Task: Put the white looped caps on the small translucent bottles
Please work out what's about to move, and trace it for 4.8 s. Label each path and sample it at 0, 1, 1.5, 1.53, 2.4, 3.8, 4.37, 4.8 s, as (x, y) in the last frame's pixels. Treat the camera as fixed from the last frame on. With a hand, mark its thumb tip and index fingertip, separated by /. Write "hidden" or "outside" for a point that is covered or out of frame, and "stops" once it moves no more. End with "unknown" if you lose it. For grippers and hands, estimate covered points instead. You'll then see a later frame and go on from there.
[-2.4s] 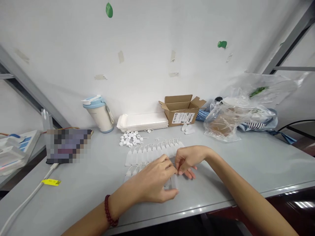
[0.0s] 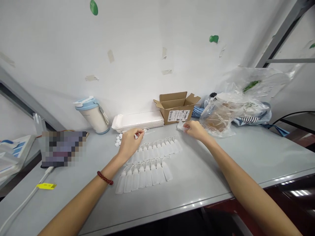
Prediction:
small translucent bottle: (181, 127) (156, 143) (156, 141) (156, 141) (160, 150) (172, 170) stops
white looped cap: (137, 136) (153, 139) (154, 135) (154, 135) (158, 139) (169, 162) stops
left hand: (143, 133)/(145, 134) (149, 142)/(156, 141) (150, 143)/(157, 141) (150, 143)/(157, 141) (163, 154)/(163, 143) (173, 175)/(167, 154) (142, 129)/(141, 132) (146, 129)/(146, 129)
right hand: (185, 131)/(182, 129) (158, 147)/(153, 134) (157, 144)/(155, 135) (157, 144)/(155, 135) (163, 152)/(168, 152) (174, 140)/(176, 143) (189, 128)/(181, 122) (186, 129)/(181, 127)

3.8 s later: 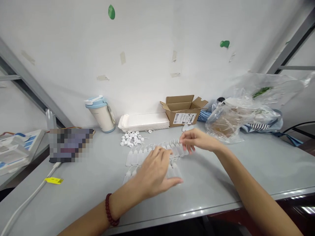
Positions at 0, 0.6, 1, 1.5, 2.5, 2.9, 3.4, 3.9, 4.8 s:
small translucent bottle: hidden (187, 128) (185, 129) (186, 129) (161, 140) (161, 140) (164, 138) (165, 143) (164, 149)
white looped cap: hidden hidden hidden (154, 128) (154, 140) (155, 140) (155, 139) (158, 143) (160, 145)
left hand: (179, 178)/(173, 157) (147, 130)/(146, 133) (152, 130)/(151, 130) (150, 130)/(150, 130) (158, 142)/(158, 141) (157, 142)/(158, 143) (157, 141)/(157, 142) (161, 144)/(159, 144) (163, 145)/(163, 146)
right hand: (180, 142)/(182, 146) (194, 132)/(186, 125) (191, 133)/(186, 130) (191, 133)/(186, 131) (165, 142)/(160, 139) (167, 142)/(162, 138) (169, 141)/(164, 137) (166, 146)/(160, 142) (164, 152)/(161, 147)

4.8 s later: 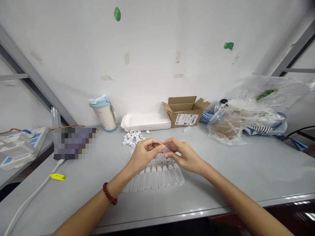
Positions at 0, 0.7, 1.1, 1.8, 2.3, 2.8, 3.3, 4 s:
small translucent bottle: (166, 149) (166, 146) (166, 146) (165, 145) (171, 147) (173, 144) (187, 168) (188, 177)
white looped cap: (161, 145) (163, 142) (162, 143) (160, 144) (168, 139) (169, 136) (183, 159) (185, 169)
left hand: (165, 146)/(165, 147) (165, 145)/(166, 146) (165, 146)/(164, 147) (166, 147)/(163, 151) (168, 149)/(170, 140) (171, 152)/(173, 138) (187, 178)/(187, 162) (187, 187)/(187, 174)
right hand: (165, 152)/(163, 147) (165, 149)/(166, 144) (165, 151)/(165, 144) (165, 149)/(166, 146) (171, 140)/(165, 142) (172, 137)/(165, 142) (185, 161)/(190, 170) (190, 173)/(194, 174)

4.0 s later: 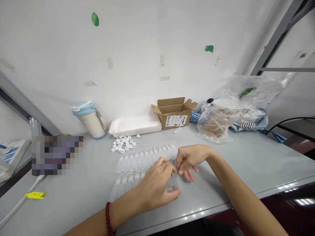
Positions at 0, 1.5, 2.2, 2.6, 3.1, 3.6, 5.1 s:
small translucent bottle: (178, 130) (178, 130) (176, 133) (175, 131) (154, 150) (152, 148) (157, 140)
white looped cap: (138, 136) (138, 136) (138, 136) (136, 136) (138, 140) (141, 142) (153, 139)
left hand: (177, 190)/(176, 177) (143, 151)/(144, 150) (136, 141)/(138, 142) (136, 136)/(138, 137) (139, 140)/(139, 142) (142, 142)/(142, 146) (133, 145)/(137, 141)
right hand: (179, 176)/(183, 177) (177, 135)/(175, 136) (181, 135)/(174, 132) (178, 134)/(173, 131) (153, 153)/(147, 147) (155, 152)/(148, 144) (159, 145)/(155, 139)

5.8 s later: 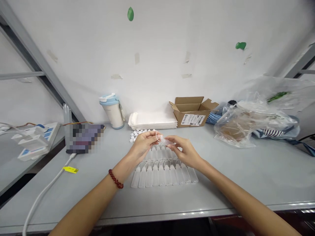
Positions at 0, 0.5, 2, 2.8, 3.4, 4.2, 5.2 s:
small translucent bottle: (166, 142) (169, 141) (174, 147) (174, 148) (173, 141) stops
white looped cap: (160, 138) (164, 141) (167, 144) (167, 145) (166, 141) stops
left hand: (162, 136)/(162, 135) (166, 140)/(163, 140) (170, 146)/(171, 144) (168, 146)/(172, 147) (167, 143)/(168, 142) (166, 141)/(166, 150) (168, 141)/(165, 152)
right hand: (169, 145)/(164, 140) (170, 142)/(167, 138) (172, 139)/(168, 140) (170, 140)/(167, 144) (171, 142)/(169, 146) (174, 138)/(173, 146) (173, 138)/(171, 142)

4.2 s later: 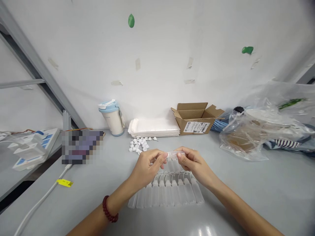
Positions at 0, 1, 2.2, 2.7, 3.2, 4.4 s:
small translucent bottle: (174, 155) (172, 156) (183, 139) (186, 142) stops
white looped cap: (167, 155) (166, 158) (179, 139) (180, 141) stops
small translucent bottle with white looped cap: hidden hidden (196, 161) (196, 161) (196, 160) (174, 156)
left hand: (167, 154)/(167, 164) (169, 154)/(166, 167) (140, 151)/(139, 154) (140, 149)/(139, 148) (154, 152)/(153, 152) (170, 156)/(169, 157)
right hand: (176, 152)/(174, 160) (175, 151)/(173, 155) (187, 140)/(182, 134) (195, 154)/(202, 160) (196, 159)/(206, 164) (176, 157)/(176, 158)

